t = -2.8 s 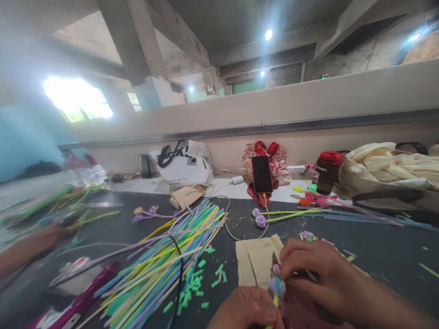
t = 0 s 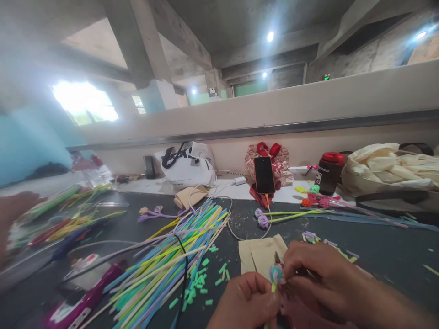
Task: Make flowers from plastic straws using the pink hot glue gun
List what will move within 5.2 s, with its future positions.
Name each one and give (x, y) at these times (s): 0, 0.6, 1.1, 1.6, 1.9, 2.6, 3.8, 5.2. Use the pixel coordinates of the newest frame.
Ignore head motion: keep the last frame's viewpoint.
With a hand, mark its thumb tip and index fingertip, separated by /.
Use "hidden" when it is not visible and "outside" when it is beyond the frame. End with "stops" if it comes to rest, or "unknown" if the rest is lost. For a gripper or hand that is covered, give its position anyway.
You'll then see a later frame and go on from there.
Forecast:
straw flower with teal head and yellow-green stem: (275, 280) (275, 281) (275, 283) (276, 290) (277, 299) (278, 303) (281, 294) (284, 296)
left hand: (284, 298)/(273, 304) (279, 291)/(282, 317) (273, 300)/(270, 309) (268, 300)/(273, 320) (273, 315)/outside (278, 323)/outside (282, 303)/(277, 323) (285, 300)/(285, 326)
right hand: (293, 279)/(290, 289) (293, 283)/(287, 293) (296, 283)/(290, 290) (291, 279)/(284, 287) (290, 295)/(283, 307) (303, 312)/outside (294, 263)/(283, 273) (293, 281)/(289, 293)

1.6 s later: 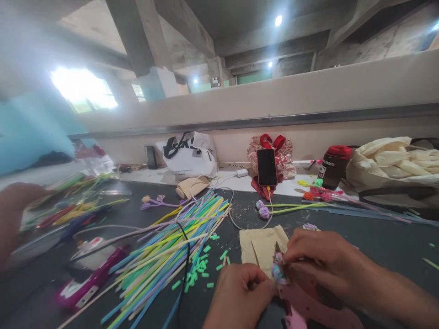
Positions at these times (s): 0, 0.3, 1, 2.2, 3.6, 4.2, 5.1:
straw flower with teal head and yellow-green stem: (276, 276) (277, 285) (277, 288) (281, 280) (284, 282) stops
left hand: (268, 285)/(272, 303) (272, 299)/(277, 316) (277, 306)/(285, 324) (281, 288)/(276, 306) (285, 286)/(284, 309) (283, 290)/(287, 313) (278, 287)/(282, 307)
right hand: (292, 267)/(285, 274) (289, 282)/(282, 292) (302, 297)/(295, 315) (295, 251)/(284, 260) (294, 269)/(289, 279) (297, 276)/(294, 286) (296, 277)/(293, 285)

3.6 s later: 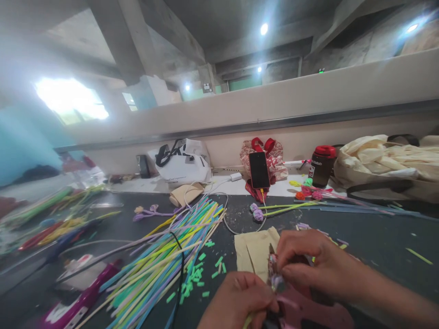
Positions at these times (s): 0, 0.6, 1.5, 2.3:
right hand: (284, 270)/(280, 281) (288, 277)/(285, 287) stops

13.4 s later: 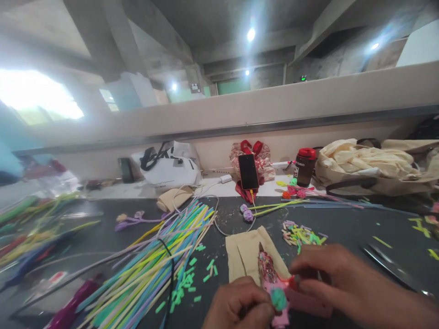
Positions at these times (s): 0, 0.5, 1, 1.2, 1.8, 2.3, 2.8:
straw flower with teal head and yellow-green stem: hidden hidden hidden (248, 263) (226, 243) (249, 260) (255, 261)
right hand: (305, 286)/(298, 291) (321, 232)/(315, 234) (328, 236)/(322, 241) (323, 242)/(319, 252) (315, 250)/(315, 269) (311, 255)/(311, 267) (267, 259)/(251, 248)

